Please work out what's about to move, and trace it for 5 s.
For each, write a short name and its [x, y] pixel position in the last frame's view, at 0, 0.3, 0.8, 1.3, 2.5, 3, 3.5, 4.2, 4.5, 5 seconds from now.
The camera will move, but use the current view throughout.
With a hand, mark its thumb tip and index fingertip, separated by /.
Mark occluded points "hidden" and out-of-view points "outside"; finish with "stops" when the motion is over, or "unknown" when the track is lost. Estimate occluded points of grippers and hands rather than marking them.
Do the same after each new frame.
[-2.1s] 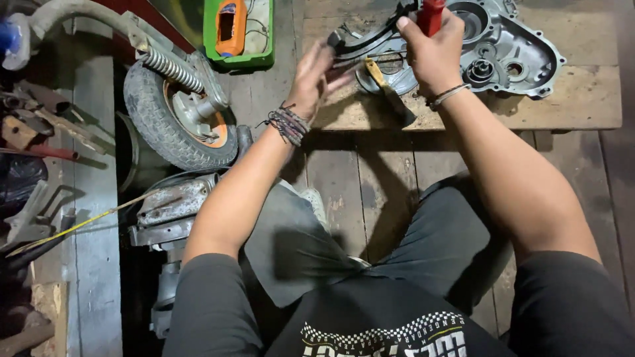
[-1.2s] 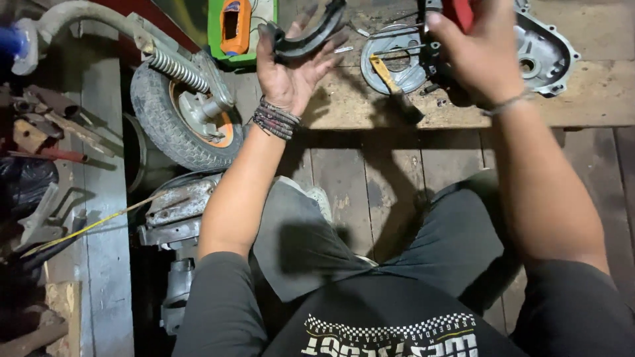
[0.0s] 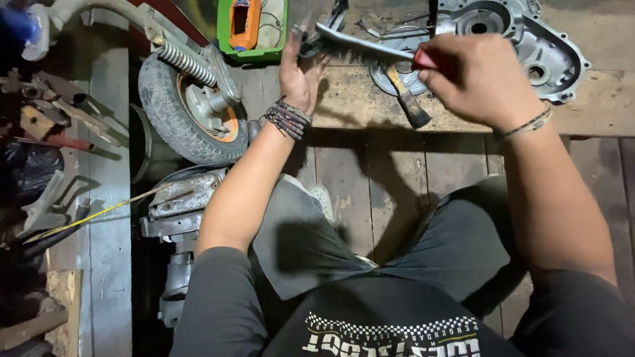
curved gray metal brake shoe: [325, 30] [326, 28] [329, 22] [327, 24] [316, 22] [315, 28] [314, 23] [311, 22] [305, 22] [306, 18]
wire brush with red handle: [397, 55] [396, 53] [392, 53] [402, 26] [381, 60] [402, 25] [382, 49] [377, 67] [386, 48] [408, 36]
left hand: [293, 41]/[310, 13] [292, 38]/[308, 12] [294, 41]/[304, 21] [299, 18]/[313, 14] [289, 37]/[298, 11] [292, 40]/[301, 13] [284, 41]/[293, 24] [282, 42]/[292, 18] [280, 45]/[286, 13] [270, 39]/[284, 37]
right hand: [427, 71]/[426, 52] [427, 67]/[424, 54] [425, 66]/[419, 58] [434, 59]/[433, 28] [415, 67]/[405, 59] [438, 48]/[430, 21] [423, 63]/[408, 54] [405, 84]/[401, 76] [418, 70]/[411, 52] [434, 65]/[427, 44]

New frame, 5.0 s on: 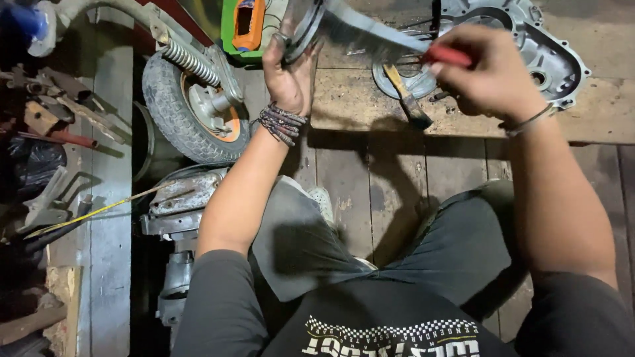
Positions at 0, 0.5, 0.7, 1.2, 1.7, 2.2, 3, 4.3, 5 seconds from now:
curved gray metal brake shoe: [311, 24] [392, 60] [399, 76] [379, 76] [323, 22] [327, 28] [328, 24] [341, 33] [344, 36]
wire brush with red handle: [412, 43] [446, 18] [448, 21] [430, 26] [439, 26] [476, 21] [388, 46] [412, 18] [401, 28]
left hand: [275, 44]/[289, 41] [365, 73]/[380, 24] [366, 80]/[399, 55] [373, 77]/[377, 60] [307, 30]/[307, 20] [315, 33]/[305, 14] [319, 31]/[307, 16] [333, 40]/[326, 26] [331, 40]/[325, 29]
right hand: [437, 72]/[431, 51] [424, 33]/[430, 33] [425, 36]/[431, 21] [419, 38]/[418, 31] [456, 46]/[442, 43] [472, 37]/[468, 25] [400, 69]/[389, 62] [409, 51]/[408, 34] [398, 63]/[395, 46]

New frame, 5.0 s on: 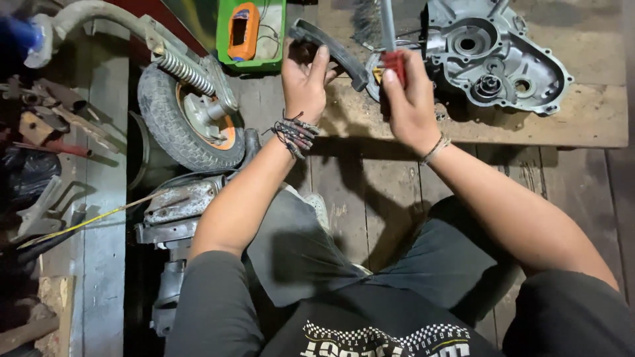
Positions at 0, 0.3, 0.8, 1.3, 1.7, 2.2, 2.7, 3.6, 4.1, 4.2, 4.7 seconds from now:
curved gray metal brake shoe: [336, 48] [336, 46] [338, 50] [336, 46] [324, 41] [326, 45] [318, 40] [329, 47] stops
wire brush with red handle: [390, 40] [394, 35] [379, 49] [403, 34] [383, 49] [388, 40] [371, 53] [394, 32] [374, 47] [384, 40] [373, 52]
left hand: [324, 51]/[318, 41] [324, 48]/[322, 40] [330, 53]/[316, 34] [322, 48]/[311, 31] [309, 46]/[293, 28] [313, 48]/[299, 28] [307, 46]/[288, 25] [318, 46]/[304, 28] [323, 46]/[302, 33] stops
right hand: [388, 73]/[385, 57] [394, 68]/[391, 53] [385, 79]/[381, 66] [400, 66]/[396, 49] [385, 82]/[379, 68] [389, 74]/[389, 61] [378, 90]/[375, 75] [393, 71]/[392, 58] [379, 79]/[377, 71] [386, 75]/[383, 67] [378, 86]/[376, 76]

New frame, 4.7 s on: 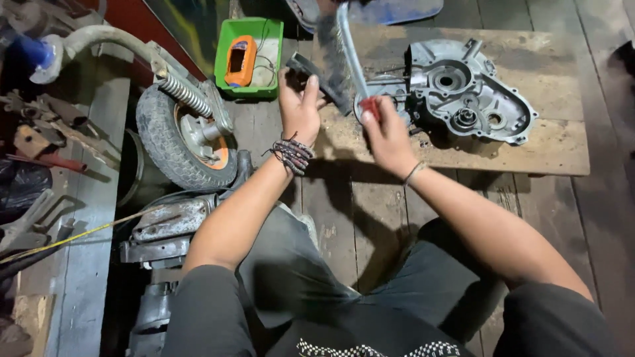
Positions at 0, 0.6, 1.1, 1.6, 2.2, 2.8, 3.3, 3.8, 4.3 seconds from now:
curved gray metal brake shoe: [322, 81] [318, 74] [323, 80] [326, 79] [334, 74] [319, 63] [320, 64] [319, 69] [317, 74]
wire brush with red handle: [361, 84] [367, 81] [369, 78] [366, 79] [385, 64] [393, 67] [372, 79] [379, 71] [359, 85]
left hand: [314, 77]/[295, 65] [308, 72]/[296, 60] [314, 77]/[304, 66] [318, 78]/[304, 63] [323, 72]/[312, 56] [308, 65]/[291, 46] [307, 67]/[289, 49] [309, 70]/[295, 52] [306, 71]/[291, 56]
right hand: [366, 114]/[363, 105] [369, 112]/[366, 100] [371, 104]/[370, 97] [368, 110]/[367, 101] [386, 95]/[384, 84] [391, 94]/[387, 86] [372, 109]/[370, 94] [376, 100]/[377, 85] [363, 110]/[364, 105]

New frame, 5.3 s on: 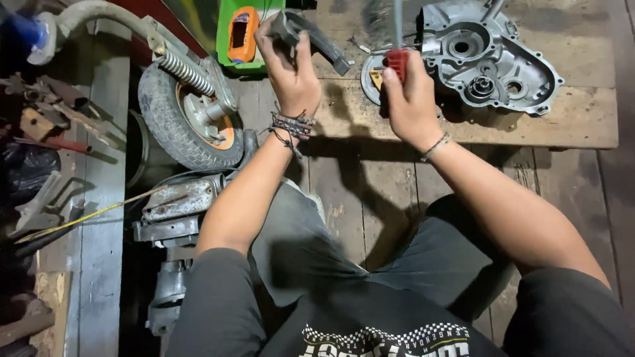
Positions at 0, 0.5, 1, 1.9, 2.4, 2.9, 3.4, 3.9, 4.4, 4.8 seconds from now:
curved gray metal brake shoe: [317, 37] [317, 39] [325, 41] [332, 45] [336, 48] [341, 55] [354, 63] [351, 66] [350, 73] [349, 80]
wire brush with red handle: [398, 39] [364, 58] [395, 34] [386, 44] [380, 48] [387, 40] [393, 44] [405, 36] [377, 46] [389, 35]
left hand: [304, 37]/[286, 18] [311, 36]/[298, 17] [314, 41]/[299, 25] [325, 48]/[322, 38] [328, 52]/[327, 48] [335, 59]/[331, 46] [343, 65]/[339, 53] [341, 66]/[349, 59] [340, 69]/[351, 56] [340, 74]/[356, 66]
right hand: [388, 71]/[388, 59] [366, 93]/[366, 85] [388, 67]/[386, 57] [382, 73]/[379, 66] [377, 85]/[375, 69] [382, 71]/[382, 61] [385, 72]/[383, 59] [399, 59]/[397, 48] [382, 78]/[381, 63] [391, 65]/[391, 55]

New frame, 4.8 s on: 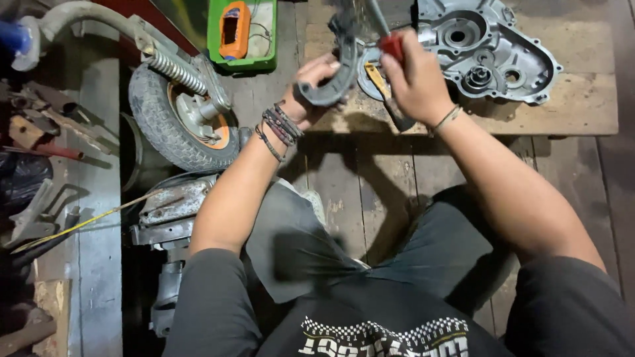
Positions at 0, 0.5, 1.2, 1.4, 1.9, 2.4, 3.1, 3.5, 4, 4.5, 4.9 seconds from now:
curved gray metal brake shoe: [344, 75] [347, 82] [346, 84] [345, 85] [346, 88] [343, 89] [342, 92] [342, 94] [347, 87] [348, 91] [341, 86]
wire brush with red handle: [383, 28] [409, 32] [374, 44] [411, 21] [383, 37] [386, 42] [370, 60] [391, 30] [402, 36] [392, 33] [399, 32]
left hand: [335, 69]/[351, 60] [335, 76]/[353, 68] [337, 78]/[352, 80] [334, 79]/[346, 80] [335, 84]/[345, 87] [330, 81]/[346, 91] [335, 87]/[350, 85] [328, 89]/[348, 83] [330, 86]/[334, 87] [336, 89]/[351, 76] [331, 81]/[335, 73]
right hand: [386, 58]/[386, 48] [407, 53]/[401, 44] [390, 72]/[391, 58] [406, 48]/[408, 37] [396, 62]/[400, 53] [402, 68]/[401, 60] [395, 78]/[389, 57] [406, 54]/[403, 41] [416, 61]/[414, 54] [407, 56]/[405, 42] [400, 62]/[406, 49]

